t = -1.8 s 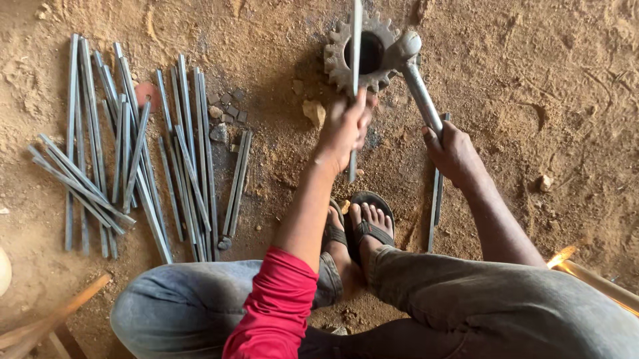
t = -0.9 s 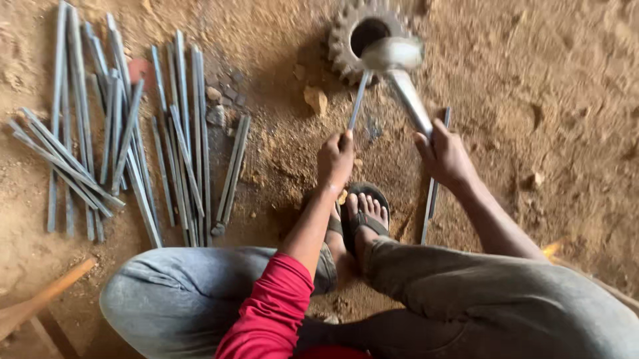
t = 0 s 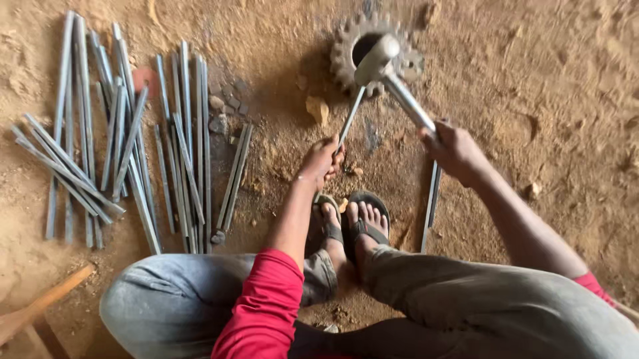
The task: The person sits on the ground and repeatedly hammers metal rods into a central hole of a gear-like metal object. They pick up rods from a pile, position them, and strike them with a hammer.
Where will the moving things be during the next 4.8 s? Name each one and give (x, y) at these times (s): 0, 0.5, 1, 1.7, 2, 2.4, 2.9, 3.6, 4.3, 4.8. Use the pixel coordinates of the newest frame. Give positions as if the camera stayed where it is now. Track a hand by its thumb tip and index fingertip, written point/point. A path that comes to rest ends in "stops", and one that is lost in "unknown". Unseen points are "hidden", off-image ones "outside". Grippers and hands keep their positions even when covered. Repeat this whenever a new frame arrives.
metal hammer: (397, 88) (438, 75) (428, 106) (415, 137) (415, 142) (417, 135) (513, 137) (413, 70) (418, 101) (415, 108)
square steel rod: (345, 132) (344, 130) (353, 123) (399, 70) (399, 79) (386, 88) (375, 69) (378, 65) (372, 73) (385, 63)
left hand: (336, 135)/(342, 153) (335, 135)/(339, 150) (348, 121)/(355, 139) (389, 95)/(400, 80) (382, 80)/(402, 85) (381, 105)/(383, 118) (367, 95)/(363, 116) (363, 120)/(361, 140) (358, 129)/(362, 132) (374, 77)/(390, 71)
right hand: (431, 130)/(433, 138) (447, 118)/(440, 138) (429, 153)/(430, 157) (420, 169)/(430, 177) (419, 171)/(428, 177) (424, 174)/(422, 179) (466, 166)/(458, 150) (430, 115)/(434, 123) (425, 141)/(428, 147) (417, 143)/(427, 149)

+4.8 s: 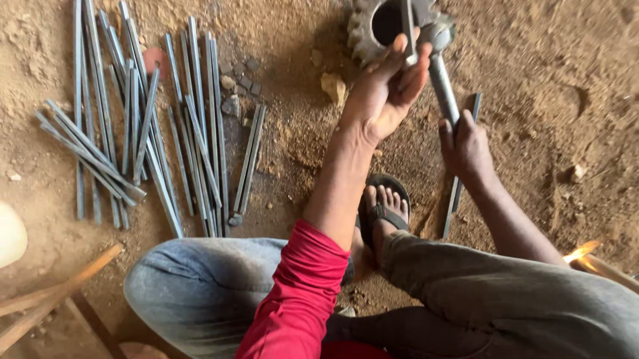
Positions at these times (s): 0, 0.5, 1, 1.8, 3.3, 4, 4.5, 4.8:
metal hammer: (442, 80) (444, 82) (463, 68) (466, 53) (440, 86) (436, 79) (521, 59) (480, 27)
square steel rod: (408, 30) (411, 38) (399, 28) (394, 27) (409, 32) (390, 46) (391, 57) (386, 50)
left hand: (396, 47)/(414, 38) (392, 40)/(420, 31) (388, 67)/(395, 83) (376, 85)/(388, 101) (395, 41)/(424, 37) (386, 87)/(385, 99) (376, 111)/(374, 127) (373, 111)/(371, 126)
right hand: (443, 120)/(454, 126) (442, 125)/(444, 132) (463, 124)/(462, 121) (473, 85)/(478, 90) (440, 120)/(450, 129) (442, 122)/(447, 130) (484, 109)/(472, 110) (486, 79)/(494, 91)

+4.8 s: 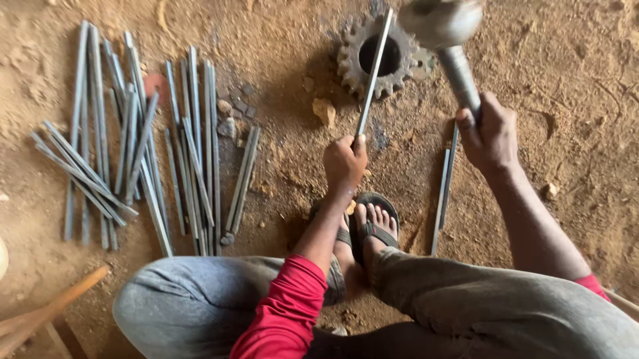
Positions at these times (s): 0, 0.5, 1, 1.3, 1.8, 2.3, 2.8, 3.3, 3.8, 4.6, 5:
metal hammer: (454, 62) (431, 86) (416, 108) (422, 116) (425, 123) (419, 106) (416, 107) (417, 106) (412, 112) (412, 110) (419, 114)
square steel rod: (372, 80) (369, 86) (387, 61) (391, 67) (395, 70) (375, 73) (381, 45) (413, 17) outside (375, 70) (396, 90)
left hand: (361, 134)/(360, 149) (360, 143)/(358, 157) (378, 79)/(392, 92) (382, 81)/(392, 73) (388, 80)/(406, 71) (364, 122)/(373, 119) (369, 90)/(374, 92) outside/(396, 1) outside (359, 124)/(363, 117) (381, 102)/(397, 89)
right hand: (463, 107)/(471, 118) (441, 129)/(443, 141) (425, 147)/(429, 154) (425, 146)/(431, 155) (423, 146)/(432, 155) (425, 145)/(427, 151) (421, 144)/(424, 150) (423, 144)/(426, 154) (420, 151)/(427, 156) (417, 145)/(422, 148) (419, 145)/(424, 146)

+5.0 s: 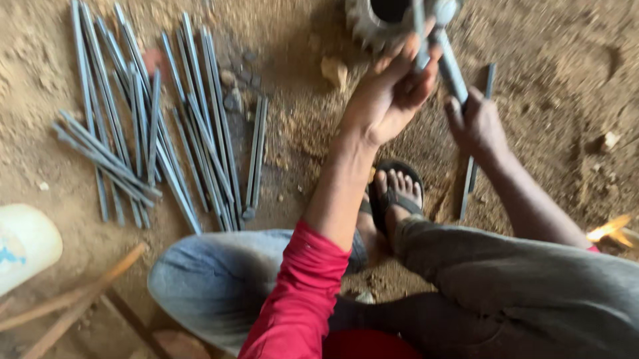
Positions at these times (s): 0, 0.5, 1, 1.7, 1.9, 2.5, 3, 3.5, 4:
metal hammer: (449, 62) (452, 73) (459, 51) outside outside outside outside (447, 35) (454, 57)
square steel rod: (419, 35) (424, 47) (390, 48) (390, 38) (390, 40) (384, 33) (372, 52) (394, 8) hidden
left hand: (402, 52)/(420, 33) (411, 39)/(426, 38) (376, 102)/(372, 122) (372, 101)/(370, 112) (374, 102)/(371, 118) (364, 95)/(371, 118) (357, 103)/(366, 113) (384, 61)/(406, 63) (403, 37)/(416, 32)
right hand: (449, 100)/(455, 99) (447, 99)/(456, 106) (464, 100)/(462, 111) (516, 49)/(514, 56) (498, 30)/(497, 39) (480, 17)/(476, 30) (490, 19)/(491, 31) (456, 86)/(464, 89) (456, 89)/(466, 92)

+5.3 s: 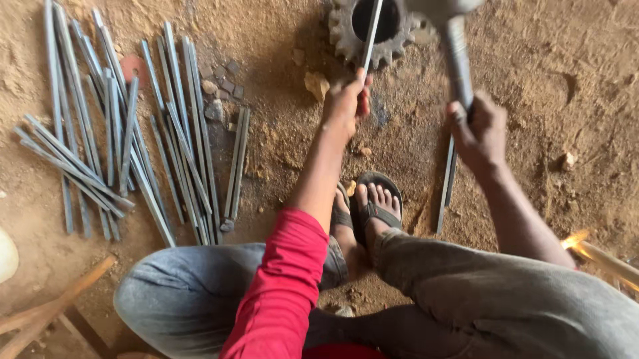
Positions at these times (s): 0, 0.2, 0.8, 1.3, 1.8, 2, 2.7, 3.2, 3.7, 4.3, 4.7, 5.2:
metal hammer: (455, 52) (490, 54) (434, 65) (438, 78) (441, 92) (441, 92) (436, 80) (483, 69) (434, 70) (433, 80) (436, 90) (431, 74)
square steel rod: (371, 40) (368, 49) (373, 46) (397, 52) (391, 62) (388, 66) (381, 77) (374, 41) (371, 43) (390, 55) (378, 65) (367, 74)
left hand: (364, 74)/(371, 83) (361, 67)/(371, 78) (365, 70)/(373, 73) (383, 58)/(397, 47) (394, 56)/(401, 60) (392, 59)/(401, 61) (373, 81)/(379, 82) (367, 49)/(343, 61) (363, 73)/(354, 70) (371, 59)/(387, 37) (376, 57)/(386, 59) (363, 113)/(366, 126)
right hand: (452, 102)/(454, 109) (459, 83)/(462, 89) (444, 113)/(450, 116) (439, 114)/(448, 120) (440, 114)/(448, 120) (439, 114)/(448, 120) (442, 114)/(447, 119) (456, 109)/(458, 108) (443, 114)/(450, 121) stops

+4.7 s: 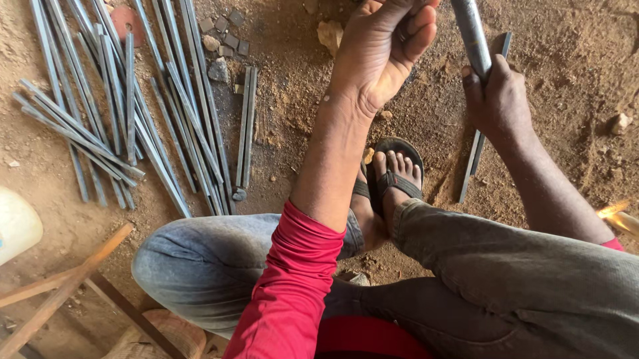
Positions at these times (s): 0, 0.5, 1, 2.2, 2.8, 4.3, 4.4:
metal hammer: (472, 38) (468, 17) outside outside (487, 41) outside outside
square steel rod: (408, 5) (392, 18) outside (401, 2) hidden outside outside
left hand: outside (385, 68)/(388, 84) (387, 32)/(387, 59) (376, 74)/(387, 87) (431, 15)/(447, 6) outside/(370, 7) outside/(370, 6)
right hand: (471, 70)/(480, 79) (473, 68)/(481, 79) (486, 33)/(499, 41) (502, 39)/(496, 54) (481, 62)/(485, 77) (493, 33)/(502, 45) (497, 34)/(502, 51)

